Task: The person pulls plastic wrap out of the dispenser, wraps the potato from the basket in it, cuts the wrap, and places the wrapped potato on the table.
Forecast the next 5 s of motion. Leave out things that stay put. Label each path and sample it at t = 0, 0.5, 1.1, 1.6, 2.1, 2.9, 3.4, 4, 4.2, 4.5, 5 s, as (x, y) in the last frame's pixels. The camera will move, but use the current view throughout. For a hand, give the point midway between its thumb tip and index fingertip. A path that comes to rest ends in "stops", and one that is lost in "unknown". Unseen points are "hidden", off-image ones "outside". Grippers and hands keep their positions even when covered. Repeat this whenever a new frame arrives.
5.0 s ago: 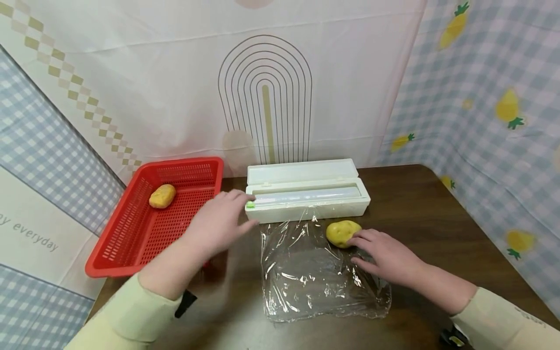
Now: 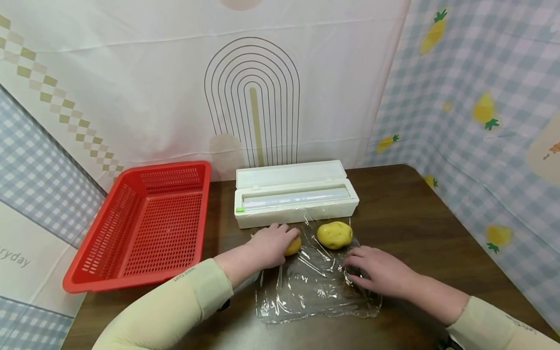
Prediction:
left hand: (292, 246) (292, 245) (289, 240) (263, 215) (243, 209) (246, 206) stops
right hand: (347, 272) (345, 272) (345, 271) (335, 255) (312, 230) (258, 205) (243, 209) (246, 209) (247, 209) (249, 210) (255, 208)

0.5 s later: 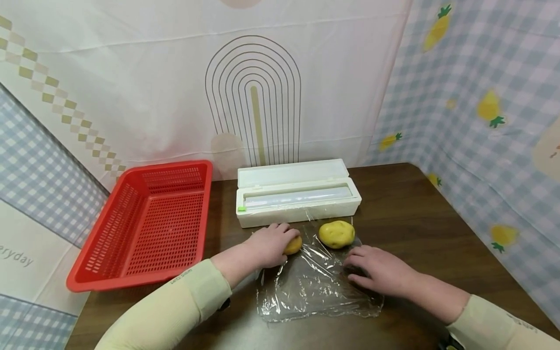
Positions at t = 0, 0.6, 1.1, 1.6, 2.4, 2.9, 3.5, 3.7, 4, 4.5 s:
left hand: (294, 245) (291, 240) (264, 214) (245, 208) (248, 205) stops
right hand: (347, 272) (347, 271) (337, 255) (314, 230) (259, 204) (245, 208) (248, 209) (249, 208) (250, 209) (257, 208)

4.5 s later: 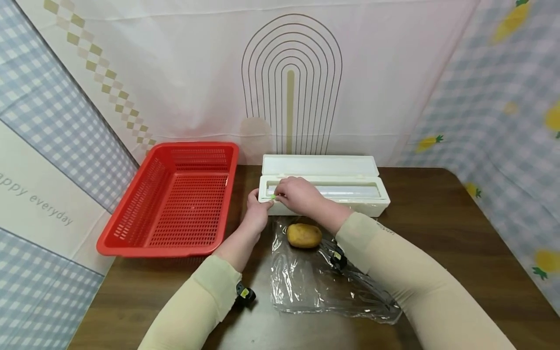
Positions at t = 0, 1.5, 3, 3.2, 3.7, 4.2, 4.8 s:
green cutter slider: (274, 197) (284, 196) (319, 197) (329, 197) (346, 197) (358, 197) (369, 197)
right hand: (278, 198) (285, 198) (321, 199) (331, 199) (347, 200) (359, 200) (372, 200)

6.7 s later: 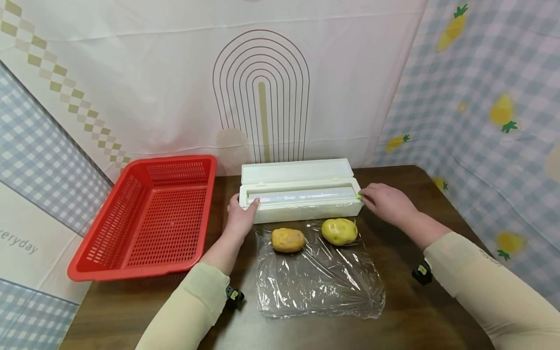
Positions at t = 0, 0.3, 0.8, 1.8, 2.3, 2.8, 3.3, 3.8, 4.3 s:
clear plastic wrap sheet: (318, 271) (318, 271) (318, 271) (316, 270) (316, 270) (313, 259) (312, 246) (312, 240) (312, 236)
left hand: (250, 196) (250, 197) (255, 205) (268, 313) (265, 312) (264, 287) (264, 254) (264, 235) (264, 230)
right hand: (362, 198) (364, 195) (368, 201) (374, 303) (378, 311) (375, 287) (368, 240) (361, 219) (359, 214)

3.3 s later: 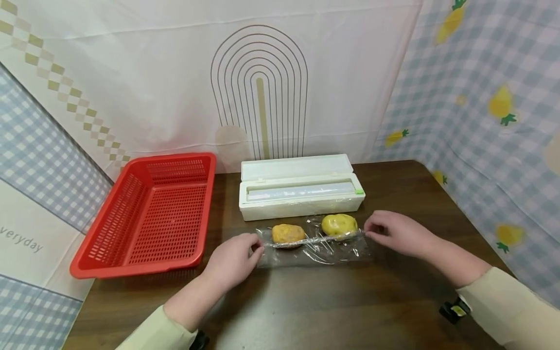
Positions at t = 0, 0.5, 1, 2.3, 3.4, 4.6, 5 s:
left hand: (265, 250) (264, 231) (264, 226) (252, 224) (267, 206) stops
right hand: (368, 235) (361, 214) (358, 210) (367, 210) (348, 199) (352, 200) (353, 201)

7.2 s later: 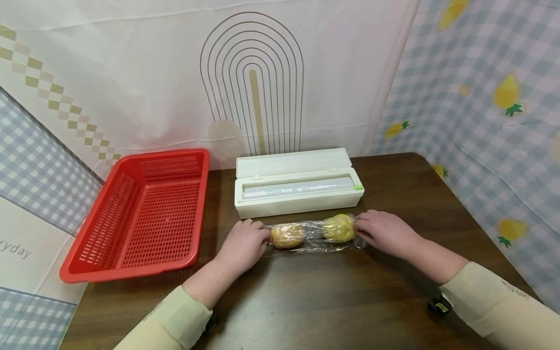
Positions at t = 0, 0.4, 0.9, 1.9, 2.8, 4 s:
left hand: (268, 241) (265, 238) (270, 220) (262, 230) (268, 240) (267, 233)
right hand: (358, 233) (357, 232) (355, 232) (351, 225) (360, 201) (288, 233)

